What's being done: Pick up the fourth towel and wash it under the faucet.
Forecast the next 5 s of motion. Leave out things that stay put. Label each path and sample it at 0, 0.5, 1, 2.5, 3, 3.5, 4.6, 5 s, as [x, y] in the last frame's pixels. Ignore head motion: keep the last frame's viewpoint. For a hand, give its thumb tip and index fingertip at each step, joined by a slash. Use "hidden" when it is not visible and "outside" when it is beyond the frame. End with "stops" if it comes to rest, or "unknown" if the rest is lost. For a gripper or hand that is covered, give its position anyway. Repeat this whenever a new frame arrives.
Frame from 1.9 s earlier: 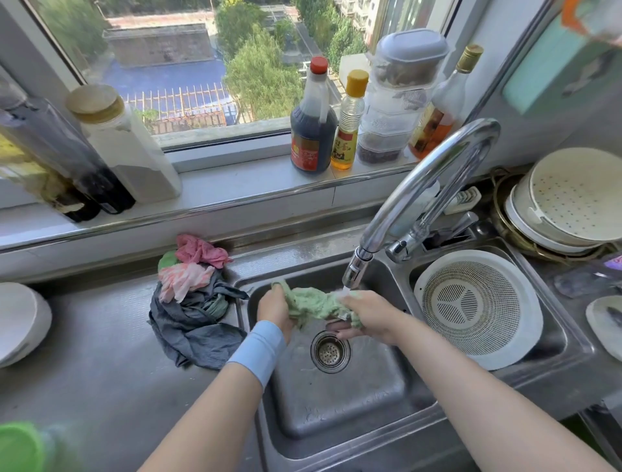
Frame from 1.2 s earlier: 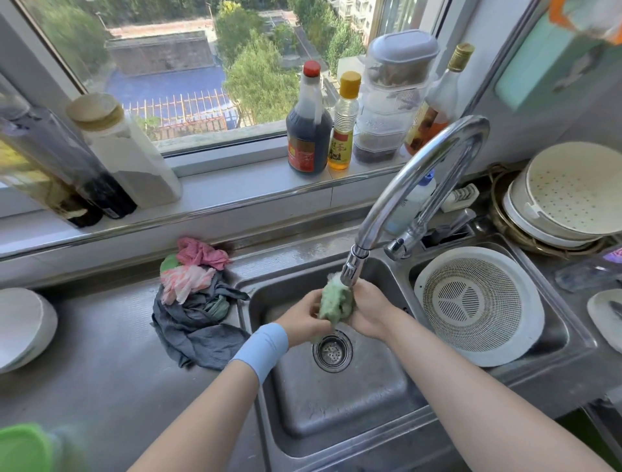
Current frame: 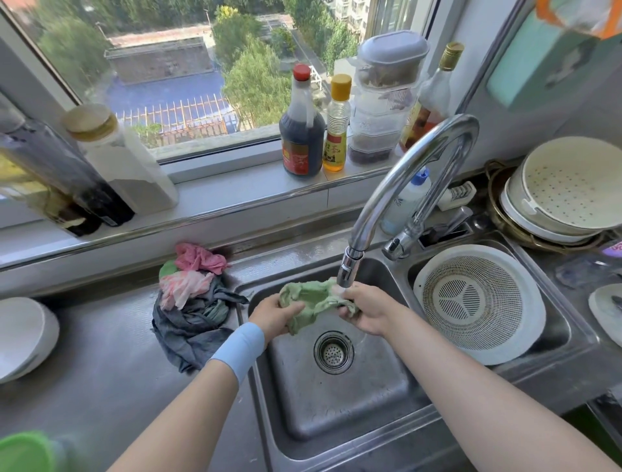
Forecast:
light green towel: [313, 301] [346, 314] [324, 322] [287, 299] [315, 310] hidden hidden [279, 321]
left hand: [302, 301]/[301, 304] [348, 308]/[355, 307] [312, 296]/[313, 306] [317, 309]/[314, 300] [343, 361]/[330, 352] [315, 312]/[324, 290] [298, 330]/[300, 316] [266, 333]/[283, 301]
right hand: [333, 291]/[331, 288] [348, 320]/[342, 283] [338, 327]/[319, 316] [348, 321]/[334, 312] [331, 306]/[316, 282] [331, 353]/[330, 353] [325, 344]/[320, 347] [283, 337]/[288, 320]

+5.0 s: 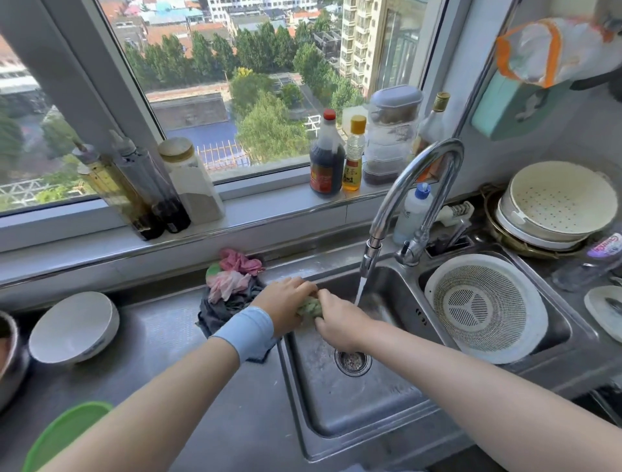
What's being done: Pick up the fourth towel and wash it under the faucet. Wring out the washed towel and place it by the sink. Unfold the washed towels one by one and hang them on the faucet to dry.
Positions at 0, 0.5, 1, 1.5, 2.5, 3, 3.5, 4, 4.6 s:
light green towel: [310, 308] [238, 306] [241, 324] [243, 342] [243, 342] [254, 338] [255, 338] [297, 290] [323, 219]
left hand: [300, 315]/[314, 289] [236, 308]/[236, 285] [277, 311]/[277, 305] [388, 301]/[388, 291] [364, 309]/[357, 296] [237, 348]/[246, 332] [237, 338]/[239, 333] [289, 280]/[290, 278] [298, 214]/[311, 196]
right hand: [315, 317]/[318, 305] [241, 305]/[239, 293] [287, 322]/[280, 322] [412, 293]/[395, 281] [390, 295]/[373, 286] [270, 344]/[256, 327] [261, 351]/[262, 338] [280, 309]/[302, 286] [322, 181]/[331, 192]

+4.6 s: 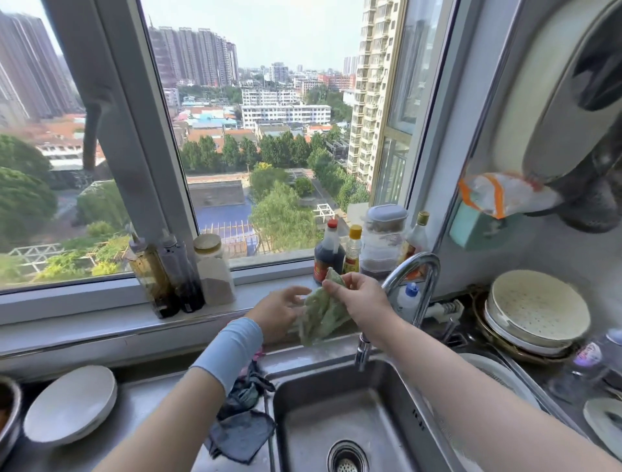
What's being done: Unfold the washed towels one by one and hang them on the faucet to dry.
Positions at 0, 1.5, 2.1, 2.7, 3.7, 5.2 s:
light green towel: [322, 311] [306, 263] [300, 265] [298, 291] [295, 291] [401, 287]
left hand: [301, 306]/[313, 292] [263, 198]/[269, 208] [256, 239]/[261, 230] [255, 238]/[247, 224] [241, 283]/[252, 260] [417, 263]/[422, 257]
right hand: [322, 282]/[329, 291] [335, 278]/[332, 276] [341, 256]/[331, 247] [344, 240]/[351, 234] [339, 247]/[337, 241] [420, 259]/[408, 240]

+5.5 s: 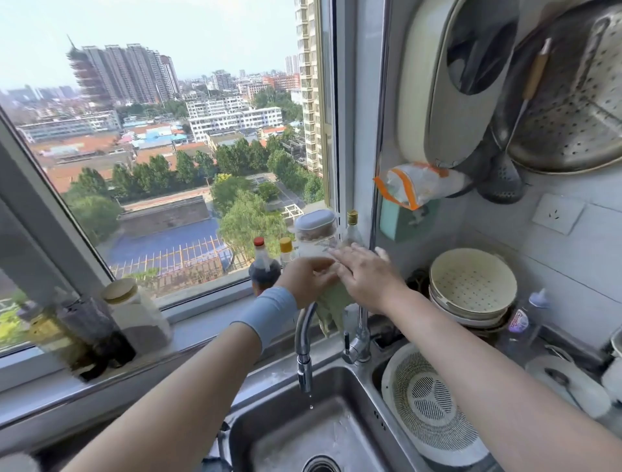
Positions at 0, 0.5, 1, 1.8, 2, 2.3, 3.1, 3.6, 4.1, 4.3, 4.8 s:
light green towel: [334, 297] [345, 281] stops
pale pink striped towel: [148, 431] [148, 431] [148, 431] [161, 394] [179, 388] [199, 393] [231, 327] [217, 339] [218, 332] [220, 320] [253, 287]
left hand: [339, 270]/[338, 262] [280, 286]/[280, 272] [156, 404]/[165, 394] [142, 412]/[163, 382] [180, 395]/[179, 386] [204, 381]/[215, 345] [203, 295]/[204, 302] [184, 283]/[172, 300] [174, 336]/[172, 315] [163, 342]/[168, 312] [186, 280]/[187, 275]
right hand: [336, 262]/[329, 249] [287, 271]/[285, 266] [184, 400]/[183, 400] [192, 379]/[187, 387] [194, 343]/[187, 360] [206, 339]/[209, 354] [262, 271]/[252, 279] [243, 317]/[259, 321] [255, 287]/[256, 258] [260, 268]/[256, 259] [277, 262]/[275, 267]

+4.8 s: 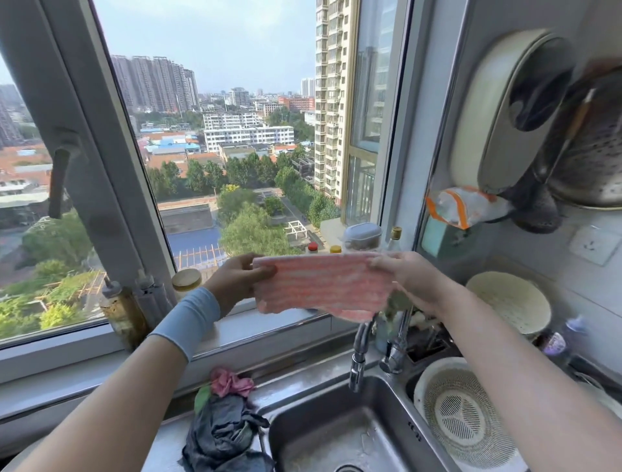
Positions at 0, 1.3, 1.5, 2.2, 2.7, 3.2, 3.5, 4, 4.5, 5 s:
pale pink striped towel: [324, 285] [390, 282] [389, 288] stops
bright pink towel: [231, 383] hidden hidden [222, 378] [224, 377] [252, 362] [282, 343] [313, 306] [303, 297] [295, 296]
left hand: [279, 271]/[273, 267] [393, 295]/[392, 277] [341, 294]/[346, 284] [212, 391]/[220, 373] [220, 389]/[223, 360] [257, 337]/[256, 337] [278, 329]/[269, 323] [274, 285]/[266, 284] [250, 262]/[239, 265] [240, 270]/[249, 251]
right hand: [365, 261]/[358, 266] [393, 282]/[396, 260] [359, 278]/[355, 267] [239, 388]/[236, 378] [229, 386]/[232, 384] [258, 337]/[265, 335] [289, 308]/[297, 303] [344, 275]/[339, 264] [349, 252]/[345, 256] [339, 261]/[332, 251]

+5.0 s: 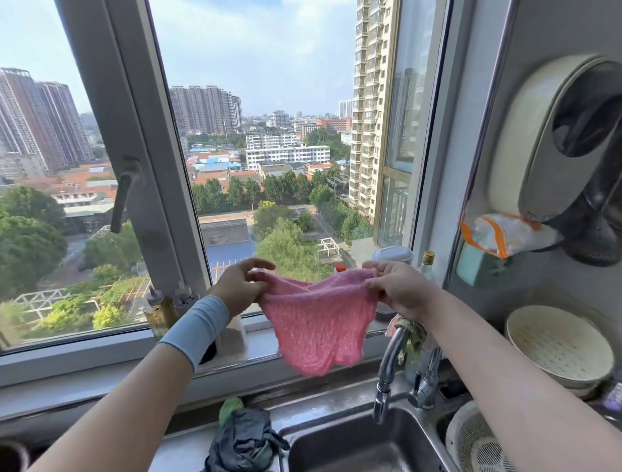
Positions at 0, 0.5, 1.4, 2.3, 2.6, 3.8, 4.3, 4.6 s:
bright pink towel: [318, 317] [313, 315] [319, 319] [358, 299] [384, 294] [402, 312] [407, 320] [432, 322]
left hand: [267, 288]/[276, 270] [267, 290]/[262, 265] [271, 309]/[278, 297] [311, 259]/[310, 264] [346, 267]/[338, 256] [360, 289]/[365, 300] [421, 299]/[425, 303] [342, 299]/[344, 297]
right hand: [364, 285]/[357, 274] [353, 283]/[357, 267] [368, 274]/[361, 267] [408, 243]/[402, 262] [441, 282]/[446, 274] [447, 326]/[447, 328] [427, 303]/[423, 288] [360, 296]/[360, 297]

